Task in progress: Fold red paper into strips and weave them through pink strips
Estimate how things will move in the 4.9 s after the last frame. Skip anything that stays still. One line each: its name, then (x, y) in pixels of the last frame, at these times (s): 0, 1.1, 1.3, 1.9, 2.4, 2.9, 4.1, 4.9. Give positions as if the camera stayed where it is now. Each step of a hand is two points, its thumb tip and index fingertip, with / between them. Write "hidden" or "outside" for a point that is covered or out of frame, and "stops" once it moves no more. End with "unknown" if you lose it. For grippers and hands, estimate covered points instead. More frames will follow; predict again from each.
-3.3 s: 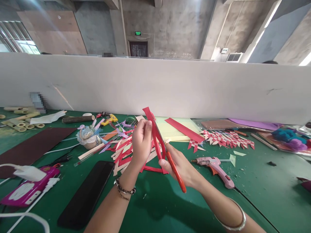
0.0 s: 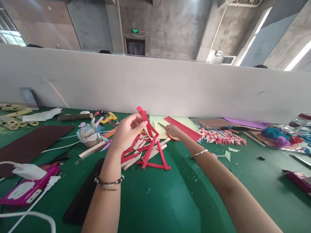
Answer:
wider red paper strip: (146, 121) (156, 153) (170, 159) (193, 186) (191, 181) (190, 176) (176, 180) (175, 179)
folded red paper strip: (150, 152) (151, 174) (154, 171) (154, 166) stops
left hand: (147, 122)/(145, 125) (152, 160)/(151, 149) (155, 180)/(155, 167) (150, 165)/(146, 163) (138, 154)/(137, 156) (137, 155)/(138, 156) (127, 147)/(127, 150) (128, 149)/(129, 147)
right hand: (163, 129)/(162, 128) (168, 163)/(165, 164) (176, 161)/(174, 163) (182, 170)/(183, 174) (183, 167)/(183, 172) (183, 161)/(184, 168) (173, 180)/(171, 183) (173, 181)/(170, 183)

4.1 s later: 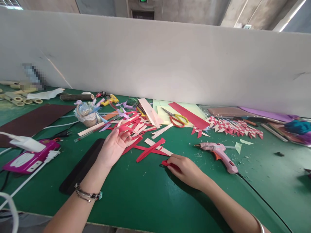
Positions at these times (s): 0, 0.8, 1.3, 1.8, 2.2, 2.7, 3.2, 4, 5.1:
wider red paper strip: (173, 166) (172, 166) (171, 168) (181, 164) (184, 136) (186, 113) (187, 116) stops
folded red paper strip: (151, 150) (151, 150) (151, 149) (152, 147) (135, 129) (144, 157) (136, 154) (138, 170) (147, 166)
folded pale pink paper strip: (160, 148) (160, 148) (160, 148) (160, 148) (160, 148) (160, 148) (160, 148) (164, 144) (169, 165)
left hand: (119, 128)/(121, 131) (120, 129)/(123, 128) (146, 157)/(143, 153) (141, 142)/(139, 149) (136, 138)/(139, 140) (136, 142)/(139, 133) (130, 135)/(133, 140) (142, 144)/(146, 139) (151, 150)/(155, 149)
right hand: (170, 166)/(168, 169) (170, 167)/(167, 169) (170, 168)/(169, 171) (175, 150)/(173, 155) (181, 125)/(178, 128) (189, 109)/(185, 107) (157, 147)/(155, 143) (167, 141)/(160, 136) (170, 158)/(169, 163)

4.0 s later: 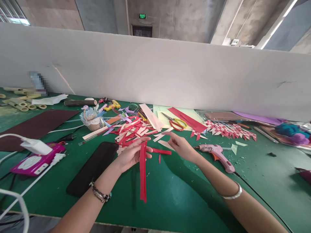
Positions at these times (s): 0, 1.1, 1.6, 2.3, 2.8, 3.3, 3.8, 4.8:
folded red paper strip: (143, 170) (151, 166) (156, 161) (156, 160) (154, 149) (164, 153) (166, 158) (168, 157)
folded pale pink paper strip: (166, 145) (172, 163) (171, 158) (164, 187) (166, 171) (171, 151) (181, 147) (195, 146)
left hand: (146, 145)/(149, 141) (154, 151)/(158, 150) (156, 154)/(160, 148) (157, 149)/(160, 144) (159, 149)/(159, 159) (164, 160)/(164, 167) (165, 164)/(162, 171) (163, 163)/(161, 169)
right hand: (169, 142)/(162, 138) (173, 157)/(172, 162) (180, 151)/(183, 152) (171, 174)/(168, 172) (174, 162)/(171, 172) (178, 151)/(176, 160) (186, 143)/(181, 147) (188, 147)/(195, 155)

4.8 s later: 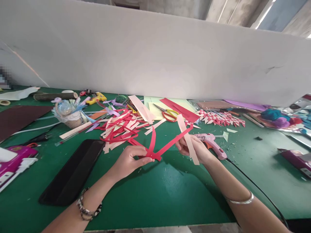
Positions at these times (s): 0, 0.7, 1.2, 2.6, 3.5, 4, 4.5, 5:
folded red paper strip: (159, 151) (160, 152) (158, 152) (156, 144) (158, 139) (152, 138) (155, 146) (155, 136)
folded pale pink paper strip: (187, 137) (195, 137) (192, 138) (173, 163) (156, 157) (151, 164) (153, 159) (152, 154)
left hand: (153, 159)/(152, 165) (154, 158)/(150, 166) (153, 157)/(151, 165) (152, 151)/(151, 156) (153, 151)/(153, 159) (152, 148)/(152, 155) (155, 155)/(153, 162) (148, 147)/(146, 154)
right hand: (181, 139)/(188, 147) (187, 137)/(195, 147) (186, 136)/(191, 149) (165, 162)/(166, 169) (157, 161)/(156, 164) (156, 164)/(156, 173) (155, 160)/(156, 168) (158, 158)/(158, 169)

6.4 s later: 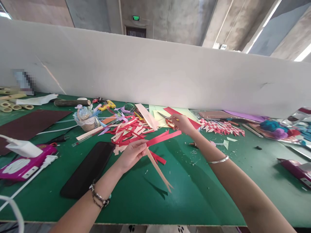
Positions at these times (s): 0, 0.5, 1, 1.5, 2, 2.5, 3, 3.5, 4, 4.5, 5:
folded red paper strip: (162, 138) (163, 146) (168, 152) (165, 148) (159, 146) (160, 147) (158, 156) (160, 149) (159, 146) (163, 139) (160, 136)
folded pale pink paper strip: (158, 170) (149, 174) (149, 174) (150, 171) (150, 168) (148, 172) (152, 165) (151, 164) (151, 161) (157, 159) (160, 151)
folded pale pink paper strip: (170, 123) (176, 121) (186, 121) (179, 128) (167, 138) (166, 139) (161, 140) (166, 138) (163, 137) (158, 142) (154, 148)
left hand: (147, 144)/(149, 142) (148, 147)/(151, 146) (147, 147)/(150, 149) (146, 144)/(148, 143) (147, 142)/(148, 141) (148, 144)/(151, 143) (149, 143)/(151, 142) (146, 140)/(148, 140) (145, 140)/(150, 139) (153, 139)/(156, 138) (157, 137)/(160, 134)
right hand: (172, 120)/(169, 121) (181, 113)/(176, 113) (189, 113)/(182, 117) (178, 122)/(172, 127) (167, 132)/(159, 127) (165, 134)/(161, 136) (163, 133)/(161, 135) (169, 130)/(168, 132) (167, 129)/(166, 131) (164, 135)/(162, 138) (163, 135)/(160, 137)

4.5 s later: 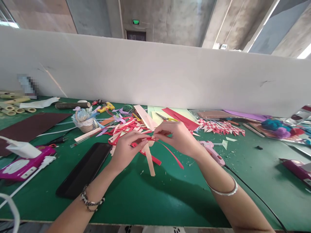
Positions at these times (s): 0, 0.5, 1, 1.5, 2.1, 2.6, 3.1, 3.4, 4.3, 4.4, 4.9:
folded red paper strip: (155, 140) (153, 137) (150, 136) (152, 140) (152, 139) (153, 139) (154, 143) (154, 145) (160, 148) (162, 150) (150, 152)
folded pale pink paper strip: (150, 160) (152, 151) (148, 150) (151, 158) (148, 152) (151, 156) (152, 160) (151, 164) (148, 170) (143, 174) (133, 184)
folded pale pink paper strip: (148, 142) (145, 149) (146, 143) (145, 159) (142, 154) (143, 159) (145, 164) (144, 168) (141, 174) (136, 179) (126, 191)
left hand: (147, 140)/(150, 138) (150, 138)/(153, 135) (150, 139)/(152, 133) (147, 140)/(151, 139) (151, 142)/(149, 145) (151, 141)/(148, 150) (153, 140)/(154, 144) (151, 143)/(151, 149) (150, 147)/(151, 149) (146, 149)/(147, 151) (131, 155)/(132, 160)
right hand: (156, 136)/(154, 138) (155, 136)/(153, 138) (152, 138)/(149, 138) (155, 140)/(154, 143) (157, 139)/(157, 144) (160, 140)/(161, 146) (159, 143)/(160, 150) (158, 145)/(158, 151) (158, 141)/(160, 149) (160, 134)/(161, 141) (149, 121)/(151, 119)

